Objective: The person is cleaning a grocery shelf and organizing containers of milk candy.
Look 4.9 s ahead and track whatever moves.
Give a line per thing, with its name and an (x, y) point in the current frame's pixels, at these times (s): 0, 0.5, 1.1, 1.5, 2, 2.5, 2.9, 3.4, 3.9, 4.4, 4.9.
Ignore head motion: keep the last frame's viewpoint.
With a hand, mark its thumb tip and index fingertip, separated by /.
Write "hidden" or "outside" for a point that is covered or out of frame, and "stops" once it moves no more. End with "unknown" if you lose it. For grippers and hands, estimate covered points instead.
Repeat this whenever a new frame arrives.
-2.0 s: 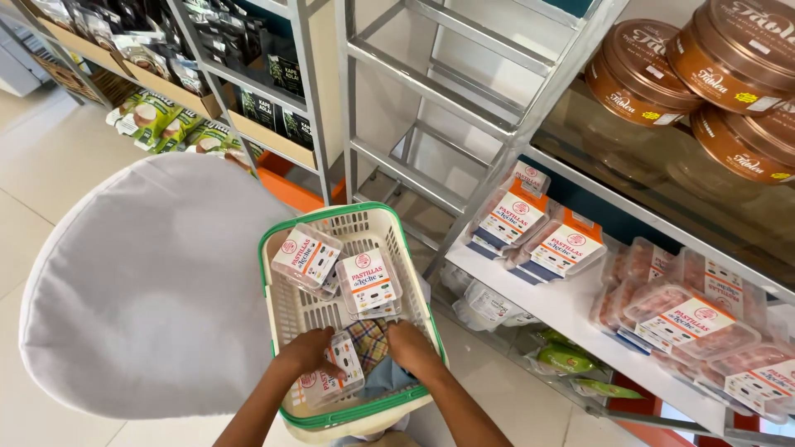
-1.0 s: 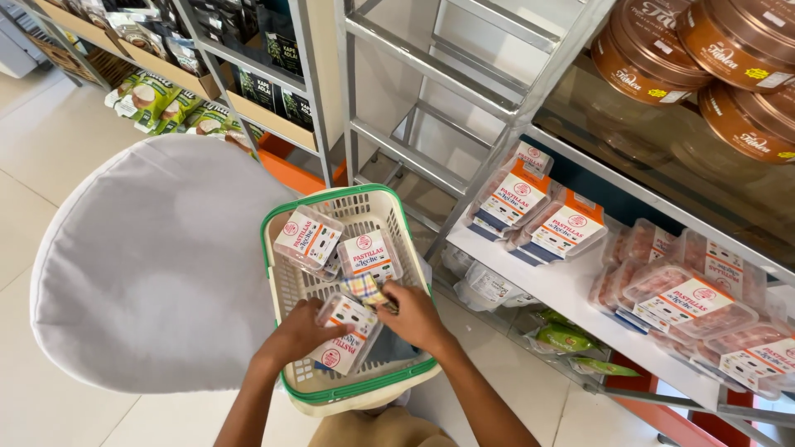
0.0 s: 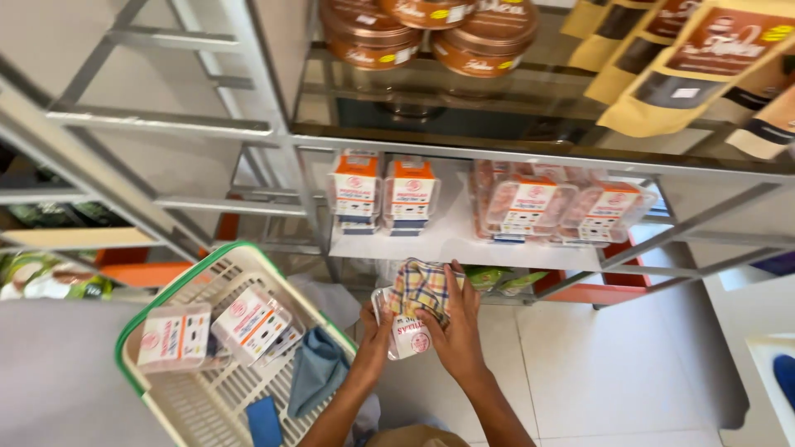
yellow plaid cloth: (422, 288) (449, 313) (429, 311) (421, 303) (433, 305) (436, 297) (438, 289) (442, 297) (427, 301) (411, 315) (298, 376)
clear pastillas candy container: (404, 325) (424, 298) (417, 300) (439, 335) (436, 335) (412, 314) (434, 341) (413, 306) (429, 345) (371, 306) (271, 319)
left hand: (384, 309)/(381, 299) (397, 300)/(397, 287) (392, 303)/(387, 292) (441, 341)/(400, 293) (411, 320)/(390, 292) (381, 313)/(407, 303) (416, 349)/(429, 341) (396, 319)/(411, 307) (414, 336)/(416, 323) (347, 312)/(362, 302) (253, 330)/(230, 315)
right hand: (419, 309)/(442, 270) (422, 333)/(416, 312) (419, 336)/(412, 312) (444, 302)/(436, 296) (465, 311)/(452, 304) (454, 329)/(448, 304) (476, 298)/(451, 295) (448, 341)/(455, 310) (442, 317)/(436, 304) (425, 323)/(416, 308) (309, 387)/(293, 375)

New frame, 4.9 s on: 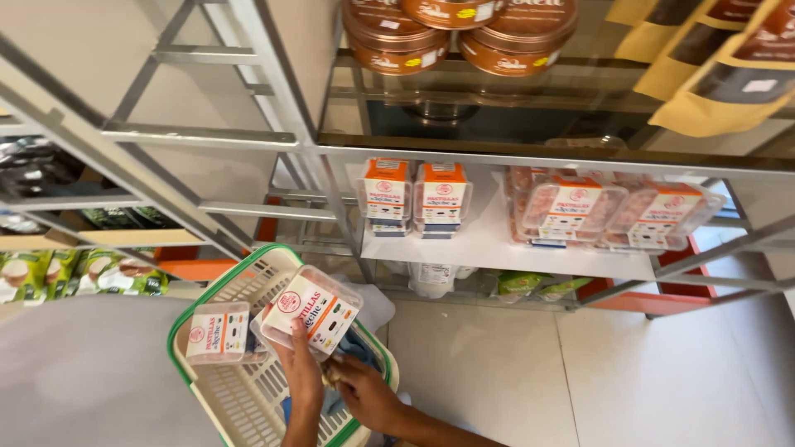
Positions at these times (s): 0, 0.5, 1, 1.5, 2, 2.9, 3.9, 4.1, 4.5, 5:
yellow plaid cloth: (334, 368) (325, 379) (325, 379) (325, 379) (325, 379) (325, 379) (325, 379) (325, 379) (325, 379) (296, 383)
clear pastillas candy container: (311, 313) (339, 315) (457, 310) (483, 240) (484, 226) (484, 173) (476, 181) stops
clear pastillas candy container: (296, 318) (296, 318) (296, 318) (296, 318) (296, 318) (296, 318) (296, 318) (296, 318) (268, 314) (262, 336)
left hand: (294, 322)/(273, 306) (326, 321)/(293, 292) (457, 300)/(440, 272) (480, 250)/(476, 241) (480, 239)/(472, 234) (467, 239)/(470, 231) (472, 245)/(476, 241) (471, 263)/(471, 261) (302, 328)/(295, 320) (259, 347)/(229, 350)
right hand: (344, 380)/(330, 367) (376, 322)/(372, 283) (491, 321)/(489, 300) (508, 251)/(503, 245) (493, 254)/(518, 246) (493, 189)/(482, 199) (490, 216)/(480, 223) (480, 239)/(472, 244) (316, 321)/(316, 316) (310, 401)/(300, 377)

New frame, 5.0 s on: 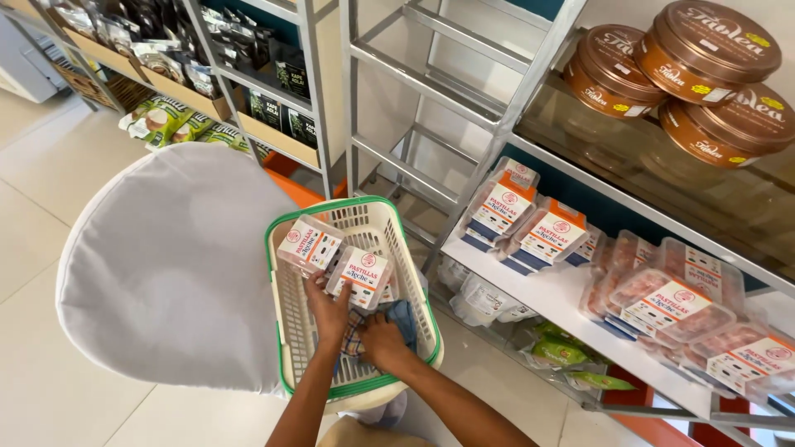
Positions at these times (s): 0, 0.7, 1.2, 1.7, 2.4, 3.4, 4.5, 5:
yellow plaid cloth: (356, 334) (416, 278) (385, 259) (405, 270) (441, 271) (502, 362) (476, 292) (502, 272)
clear pastillas candy container: (360, 276) (362, 281) (398, 267) (431, 271) (453, 296) (462, 328) (452, 292) (471, 291)
left hand: (350, 283)/(323, 272) (344, 281)/(322, 274) (381, 286)/(369, 271) (394, 280)/(376, 258) (432, 291)/(399, 261) (442, 301)/(435, 257) (436, 292)/(455, 291) (442, 300)/(437, 273)
right hand: (363, 358)/(363, 331) (423, 277)/(419, 267) (395, 283)/(396, 248) (415, 297)/(415, 261) (452, 294)/(452, 261) (502, 302)/(478, 283) (504, 280)/(502, 252) (526, 293)/(523, 269)

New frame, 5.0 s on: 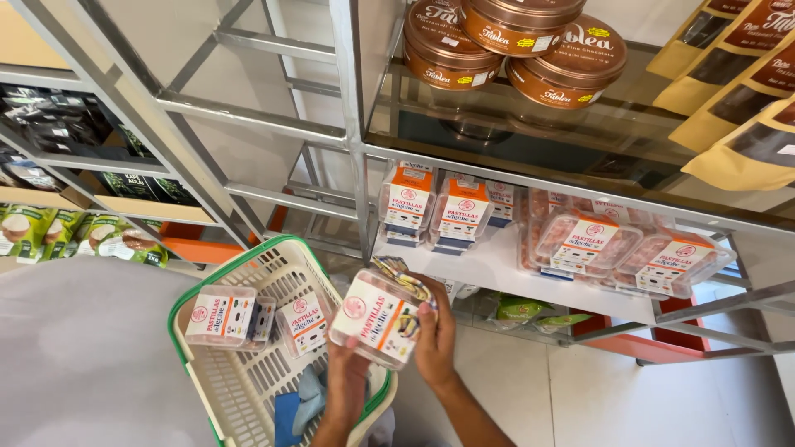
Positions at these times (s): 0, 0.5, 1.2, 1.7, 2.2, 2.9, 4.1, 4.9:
yellow plaid cloth: (405, 283) (380, 305) (375, 297) (306, 393) (336, 389) stops
clear pastillas candy container: (376, 319) (346, 318) (339, 335) (283, 333) (362, 344) (493, 271) (490, 229) (497, 241)
left hand: (352, 339)/(344, 309) (319, 317)/(347, 304) (342, 331)/(353, 312) (244, 330)/(253, 316) (354, 314)/(350, 307) (484, 285)/(483, 279) (478, 245)/(471, 251) (325, 342)/(326, 326)
right hand: (424, 304)/(416, 279) (402, 324)/(389, 292) (382, 330)/(369, 301) (324, 390)/(317, 362) (410, 327)/(390, 307) (522, 294)/(511, 287) (509, 243)/(510, 250) (413, 321)/(411, 310)

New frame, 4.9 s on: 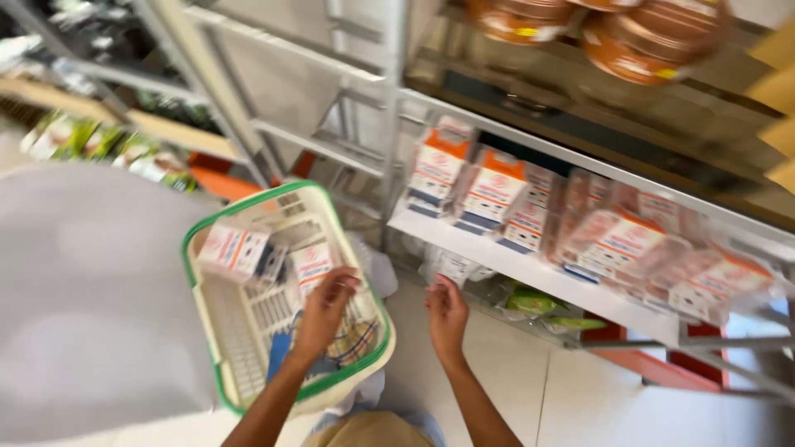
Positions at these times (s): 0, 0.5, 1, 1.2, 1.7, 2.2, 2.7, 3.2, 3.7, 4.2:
yellow plaid cloth: (352, 340) (308, 344) (324, 318) (341, 299) (357, 279) (445, 305) (465, 294) (479, 291) (477, 332) (482, 325)
clear pastillas candy container: (234, 251) (244, 255) (246, 262) (254, 265) (349, 267) (435, 288) (445, 342) (456, 348) (449, 343) (461, 351)
left hand: (348, 289)/(352, 275) (261, 272)/(239, 279) (258, 287)/(244, 280) (262, 290)/(236, 275) (341, 297)/(325, 271) (398, 302)/(387, 273) (422, 318)/(401, 290) (440, 329)/(421, 294) (459, 349)/(430, 280) (441, 340)/(418, 277)
right hand: (437, 290)/(437, 280) (323, 368)/(303, 337) (326, 313)/(327, 313) (351, 290)/(344, 297) (337, 324)/(335, 292) (421, 338)/(420, 306) (466, 330)/(475, 298) (486, 327)/(491, 295) (482, 349)/(472, 329) (505, 346)/(484, 327)

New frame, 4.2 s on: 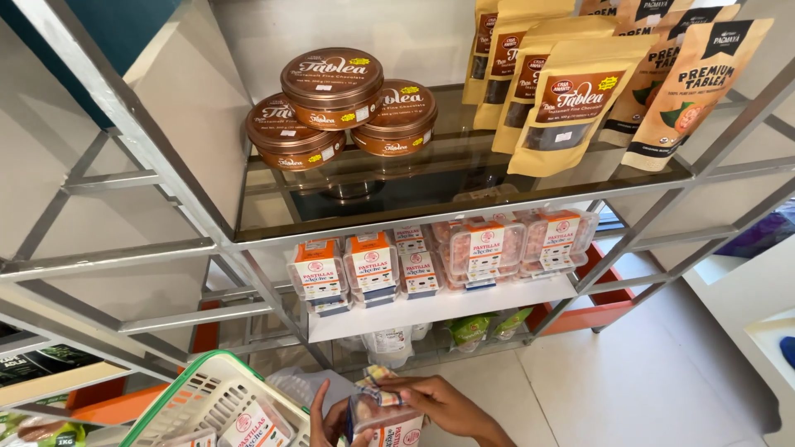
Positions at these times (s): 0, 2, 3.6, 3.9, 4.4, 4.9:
yellow plaid cloth: (381, 386) (389, 361) outside (259, 420) outside outside
clear pastillas candy container: (385, 422) (378, 402) (292, 434) outside outside (336, 394)
left hand: (368, 425)/(323, 381) (358, 421)/(368, 407) outside/(288, 419) outside/(298, 442) outside (320, 389)/(295, 369)
right hand: (401, 391)/(381, 387) (404, 364)/(384, 356) outside (277, 423)/(257, 403) outside (358, 420)/(369, 371)

